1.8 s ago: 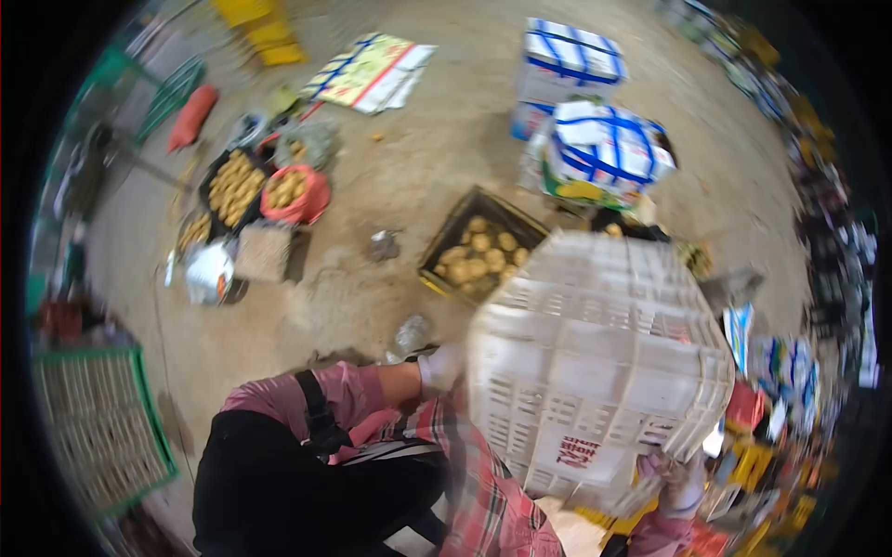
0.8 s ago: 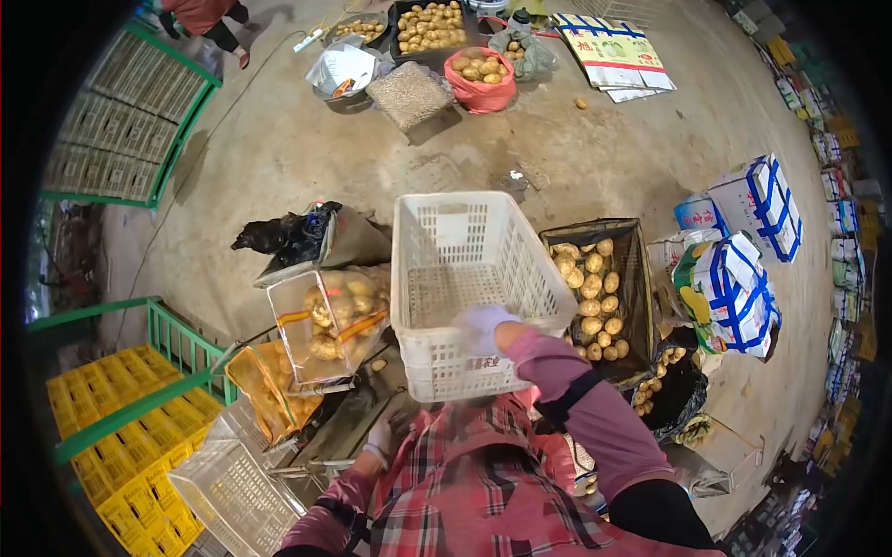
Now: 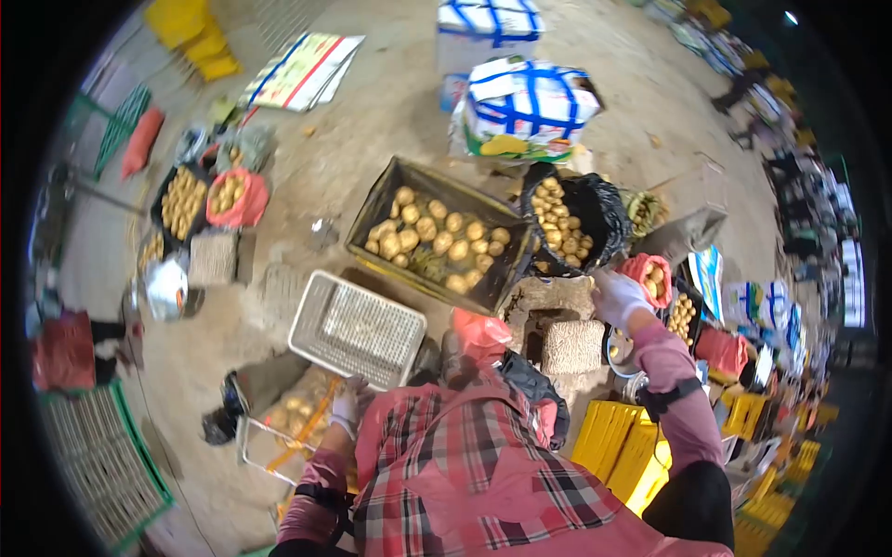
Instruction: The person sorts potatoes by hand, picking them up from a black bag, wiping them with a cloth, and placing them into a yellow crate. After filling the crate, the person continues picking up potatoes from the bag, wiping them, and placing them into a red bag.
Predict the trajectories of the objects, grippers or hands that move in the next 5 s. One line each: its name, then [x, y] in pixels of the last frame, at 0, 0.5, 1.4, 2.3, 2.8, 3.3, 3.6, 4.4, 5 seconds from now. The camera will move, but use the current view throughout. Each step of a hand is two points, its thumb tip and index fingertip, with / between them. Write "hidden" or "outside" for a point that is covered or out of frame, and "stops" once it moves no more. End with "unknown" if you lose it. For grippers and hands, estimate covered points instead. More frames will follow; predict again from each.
torn white cardboard box with blue tape: [530, 106] [530, 106] [530, 106] [530, 106] [530, 106] [530, 106] [525, 107] [521, 116] [498, 140]
left hand: [358, 380]/[364, 377] outside/[672, 547] [812, 215]/[815, 213] [553, 293]/[547, 303] [596, 263]/[586, 264] [549, 205]/[544, 207] [534, 217]/[533, 222] [533, 137]/[541, 135] [522, 150]/[526, 146]
right hand: [591, 295]/[591, 279] [575, 318]/[580, 292] [613, 140]/[604, 125] [622, 186]/[617, 188] [653, 195]/[651, 198] [595, 96]/[599, 95] [582, 76]/[583, 80] [578, 88]/[580, 77] [585, 112]/[589, 98]

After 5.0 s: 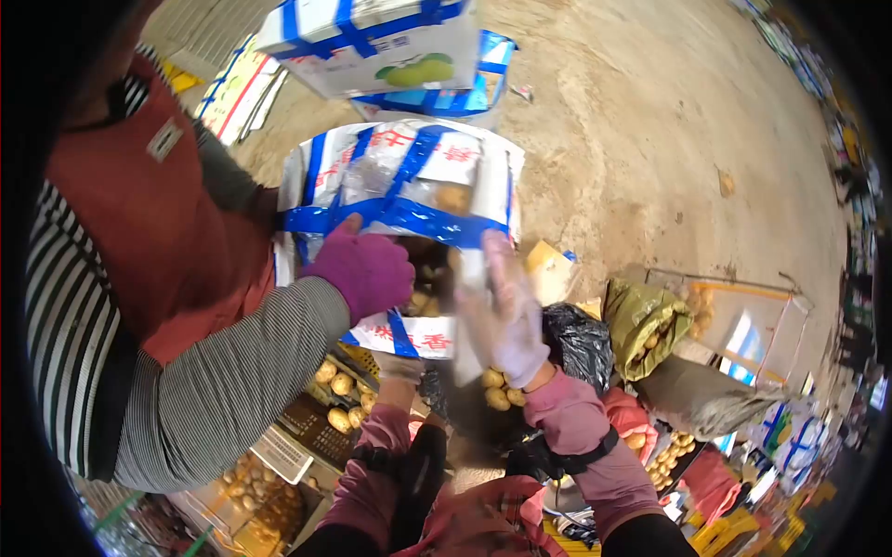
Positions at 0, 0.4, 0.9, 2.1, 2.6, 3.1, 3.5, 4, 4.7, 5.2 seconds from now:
torn white cardboard box with blue tape: [400, 230] [396, 191] [310, 197] [236, 221] stops
large potato: hidden hidden hidden hidden hidden [489, 385] [468, 531] [463, 489] [447, 468] [459, 471]
left hand: [367, 318]/[388, 296] [452, 284]/[474, 268] [320, 269]/[338, 252] [401, 415]/[399, 413] [406, 411]/[392, 405] [408, 443]/[389, 430] [464, 536]/[468, 517] [445, 497]/[455, 476] [440, 473]/[435, 455] [445, 475]/[449, 459]
right hand: [457, 295]/[494, 233] [502, 244]/[535, 198] [317, 253]/[353, 226] [476, 435]/[475, 427] [495, 382]/[495, 365] [490, 400]/[484, 379] [468, 537]/[462, 534] [462, 500]/[461, 476] [453, 485]/[450, 455] [464, 481]/[457, 459]

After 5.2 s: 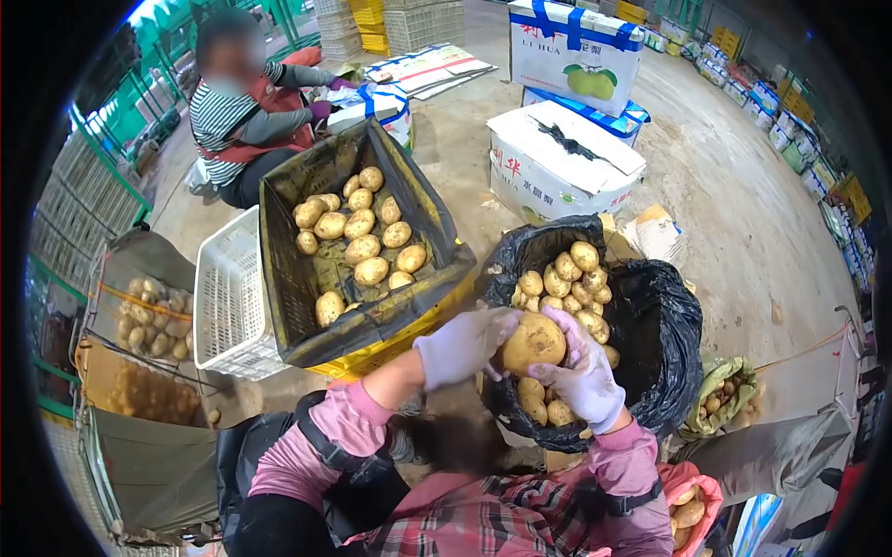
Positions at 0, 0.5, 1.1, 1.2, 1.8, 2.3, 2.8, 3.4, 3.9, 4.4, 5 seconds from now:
large potato: [532, 344] [509, 362] [518, 337] [522, 334] [521, 321] [355, 256] hidden hidden hidden hidden hidden
large potato: hidden hidden hidden hidden hidden hidden hidden [587, 283] [527, 311] [549, 299] [554, 303]
left hand: [514, 324]/[522, 320] [485, 349]/[503, 345] [483, 326]/[500, 326] [489, 319]/[505, 334] [525, 364]/[521, 290] [357, 246]/[369, 246] [486, 301]/[494, 292] [514, 319]/[523, 314] [510, 298]/[524, 285] [523, 289]/[548, 301] [552, 346]/[544, 264]
right hand: [530, 372]/[543, 313] [514, 390]/[515, 327] [523, 370]/[528, 300] [527, 369]/[532, 301] [536, 334]/[540, 292] [639, 289]/[624, 281] [584, 315]/[589, 309] [573, 307]/[581, 267] [525, 331]/[537, 290] [542, 326]/[567, 271] [567, 329]/[581, 271]

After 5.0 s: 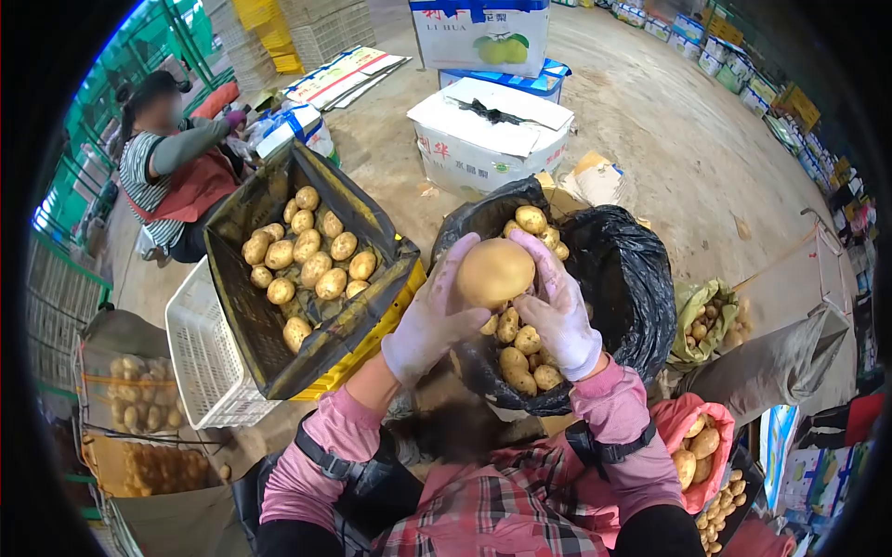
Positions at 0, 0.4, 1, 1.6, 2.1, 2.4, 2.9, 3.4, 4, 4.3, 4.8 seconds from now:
large potato: [495, 273] [478, 279] [485, 292] [487, 284] [475, 289] [279, 268] hidden hidden hidden hidden hidden
oval potato: hidden hidden hidden hidden hidden hidden hidden hidden [524, 244] [485, 242] [504, 259]
large potato: hidden hidden hidden hidden hidden hidden hidden hidden [538, 281] [472, 311] [476, 316]
left hand: [500, 317]/[476, 238] [495, 320]/[465, 237] [496, 320]/[466, 243] [464, 283]/[473, 256] [465, 282]/[461, 258] [270, 272]/[310, 259] [351, 271]/[386, 262] [406, 265]/[417, 255] [451, 286]/[456, 282] [444, 283]/[478, 283] [478, 281]/[487, 273]
right hand: [515, 296]/[515, 235] [502, 286]/[507, 242] [497, 273]/[487, 253] [500, 289]/[497, 252] [511, 302]/[494, 256] [522, 258]/[521, 237] [536, 290]/[546, 271] [529, 302]/[546, 283] [517, 256]/[516, 243] [468, 261]/[484, 221] [500, 282]/[502, 228]

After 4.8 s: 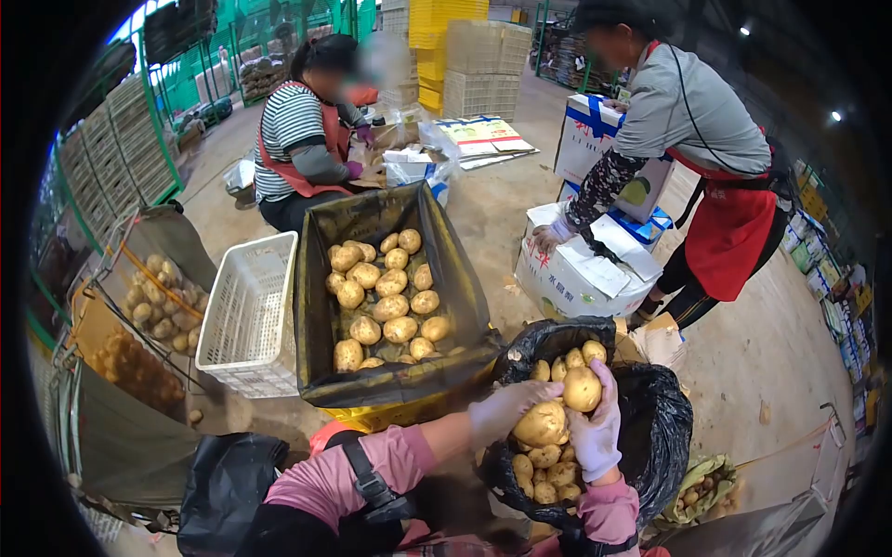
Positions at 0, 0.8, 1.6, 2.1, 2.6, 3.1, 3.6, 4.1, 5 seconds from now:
oval potato: [583, 389] [569, 393] [472, 420] [495, 416] [512, 415] [536, 404] [533, 405] [533, 393] [522, 416]
large potato: [539, 423] hidden [435, 450] [459, 448] [463, 444] [489, 442] [487, 443] [496, 440] [484, 462]
left hand: [557, 398]/[560, 392] [557, 417]/[568, 368] [467, 439]/[486, 403] [494, 430]/[507, 395] [497, 401]/[516, 390] [514, 395]/[530, 389] [513, 399]/[526, 396] [529, 397]/[543, 389] [519, 438]/[530, 394]
right hand: [570, 405]/[592, 364] [577, 401]/[582, 373] [500, 429]/[487, 408] [521, 424]/[507, 400] [535, 415]/[520, 392] [544, 422]/[553, 381] [535, 425]/[550, 381] [534, 418]/[550, 374] [525, 419]/[527, 400]

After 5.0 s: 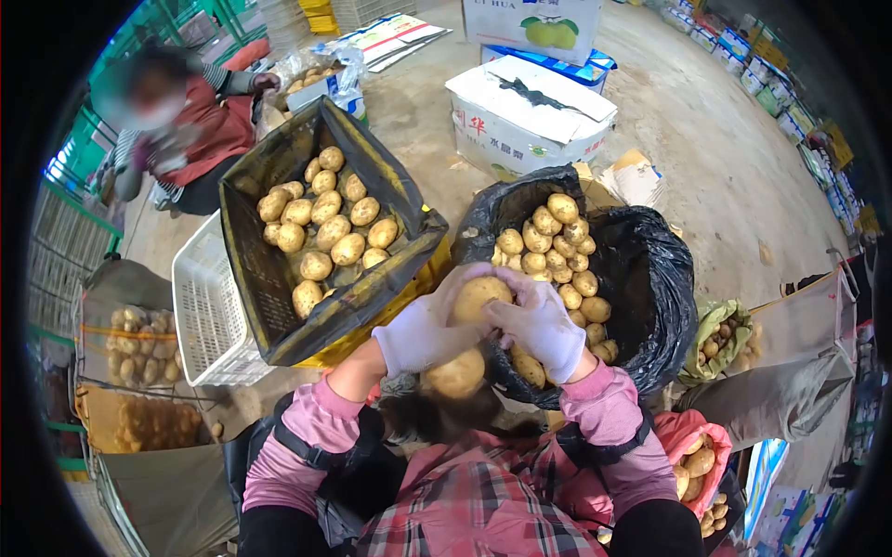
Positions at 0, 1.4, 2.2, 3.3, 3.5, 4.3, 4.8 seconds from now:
large potato: [454, 370] [486, 266] [438, 262] [469, 292] [466, 289] hidden hidden
left hand: [485, 329]/[484, 273] [481, 271]/[480, 235] [423, 291]/[438, 227] [465, 281]/[480, 253] [469, 322]/[481, 258] [424, 247]/[433, 228] [466, 255]/[465, 237]
right hand: [483, 305]/[482, 280] [509, 284]/[507, 250] [474, 348]/[463, 328] [498, 305]/[488, 268] [506, 300]/[493, 263] [537, 267]/[537, 267] [490, 302]/[496, 293]

